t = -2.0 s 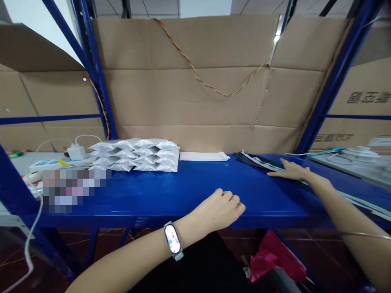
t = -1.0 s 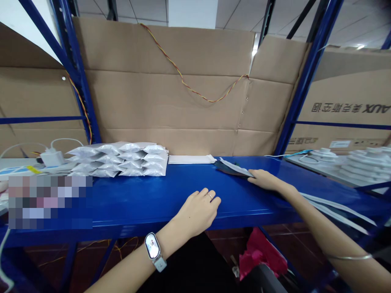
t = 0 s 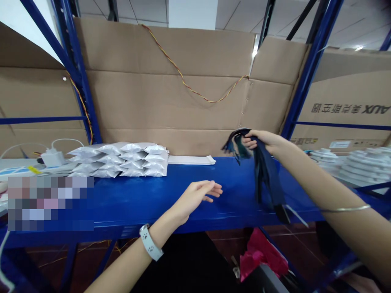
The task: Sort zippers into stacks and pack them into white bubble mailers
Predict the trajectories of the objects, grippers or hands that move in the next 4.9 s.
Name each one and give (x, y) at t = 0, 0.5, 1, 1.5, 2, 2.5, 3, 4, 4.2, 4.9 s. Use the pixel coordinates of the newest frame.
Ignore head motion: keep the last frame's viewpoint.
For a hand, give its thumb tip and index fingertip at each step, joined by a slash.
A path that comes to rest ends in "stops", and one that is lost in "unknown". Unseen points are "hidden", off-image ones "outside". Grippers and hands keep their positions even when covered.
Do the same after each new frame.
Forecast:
bundle of assorted zippers: (263, 163) (178, 206) (178, 211) (181, 210) (184, 210) (185, 214) (195, 211) (212, 209) (207, 212) (210, 209)
dark green zipper: hidden (180, 155) (185, 168) (189, 169) (195, 181) (210, 195) (216, 199) (220, 201) (214, 205) hidden
left hand: (215, 181)/(223, 188) (180, 173)/(185, 174) (187, 188)/(187, 183) (189, 190)/(189, 184) (196, 196)/(199, 193) (195, 195)/(194, 185) (201, 199)/(202, 189) (202, 198)/(204, 194) (202, 200)/(202, 197) (211, 208)/(217, 210)
right hand: (255, 128)/(247, 135) (176, 218)/(170, 199) (185, 191)/(183, 195) (194, 185)/(199, 200) (214, 167)/(208, 169) (222, 161)/(221, 168) (220, 162)/(218, 168) (211, 168)/(207, 177) (202, 173)/(202, 178) (201, 179)/(214, 188)

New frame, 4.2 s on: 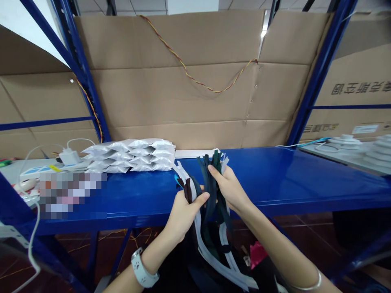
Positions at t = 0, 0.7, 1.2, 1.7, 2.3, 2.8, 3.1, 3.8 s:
bundle of assorted zippers: (215, 202) (217, 199) (229, 203) (223, 204) (228, 212) (226, 208) (240, 205) (239, 216)
bunch of long white, turquoise and dark zippers: hidden hidden (194, 212) (190, 216) (195, 211) (191, 214) (192, 220) (197, 224)
left hand: (210, 191)/(209, 188) (219, 198)/(225, 200) (209, 189)/(215, 193) (211, 191)/(208, 198) (209, 191)/(215, 201) (198, 181)/(206, 194) (201, 183)/(208, 193) (213, 192)/(219, 204)
right hand: (209, 164)/(209, 169) (207, 170)/(221, 178) (223, 156)/(219, 161) (214, 169)/(212, 172) (202, 172)/(211, 177) (218, 160)/(219, 174) (229, 153)/(230, 159) (214, 184)/(211, 175)

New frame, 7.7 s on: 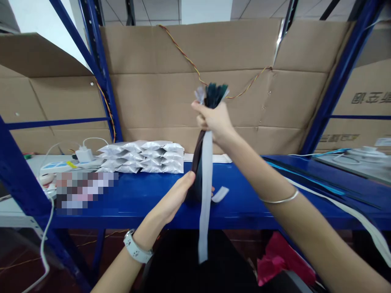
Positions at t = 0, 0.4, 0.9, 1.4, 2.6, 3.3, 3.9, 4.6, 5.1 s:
bundle of assorted zippers: (204, 163) (271, 119) (202, 178) (206, 177) stops
dark teal zipper: hidden hidden hidden (191, 176) (214, 180) (180, 164) (198, 193) (177, 204) (216, 171)
light gray zipper: (206, 191) (257, 148) (209, 172) (202, 170) stops
left hand: (195, 169)/(209, 173) (215, 219)/(217, 199) (147, 170)/(148, 166) (161, 187)/(161, 188) (202, 187)/(207, 191) unknown
right hand: (189, 106)/(197, 110) (231, 56)/(237, 56) (170, 183)/(159, 167) (213, 186)/(214, 187) (208, 194)/(215, 202) (247, 168)/(249, 177) (229, 173)/(231, 195) (215, 187)/(230, 206) (289, 154)/(294, 171)

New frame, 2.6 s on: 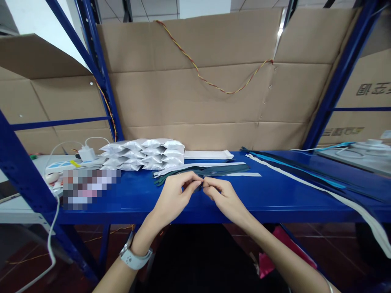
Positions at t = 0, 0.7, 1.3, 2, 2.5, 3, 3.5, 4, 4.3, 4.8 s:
dark teal zipper: (211, 174) (179, 160) (196, 188) (176, 198) (213, 166) (205, 195) stops
dark teal zipper: hidden hidden hidden hidden hidden hidden (213, 170) (224, 172) (224, 171) (192, 164)
right hand: (206, 188)/(213, 196) (246, 163)/(248, 171) (227, 168)/(229, 189) (213, 181)/(228, 200) (286, 148)/(292, 164) unknown

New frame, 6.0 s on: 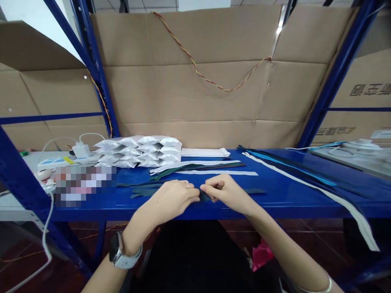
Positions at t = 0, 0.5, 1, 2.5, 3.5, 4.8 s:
dark teal zipper: (162, 188) (197, 171) (198, 191) stops
dark green zipper: (171, 172) (171, 172) (171, 172) (196, 180) (177, 180) hidden
left hand: (197, 197)/(193, 202) (125, 183)/(119, 191) (151, 178)/(150, 174) (194, 177)/(201, 174) unknown
right hand: (203, 185)/(216, 199) (260, 155)/(271, 170) (244, 166)/(252, 170) (193, 187)/(195, 194) (226, 174)/(229, 179) unknown

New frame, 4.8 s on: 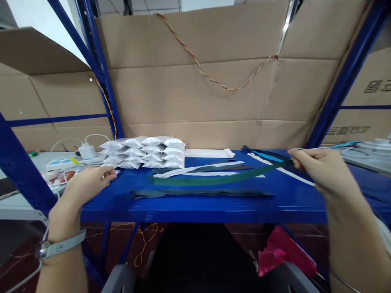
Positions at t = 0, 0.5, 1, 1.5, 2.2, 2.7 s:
dark green zipper: hidden (213, 187) (201, 191) stops
light gray zipper: (197, 167) (197, 167) (197, 167) (200, 167) (208, 169) (207, 174)
left hand: (117, 173)/(112, 180) (156, 184)/(160, 184) (147, 175)/(153, 178) (159, 177)/(160, 181) (199, 184)/(210, 179) (181, 179)/(186, 181)

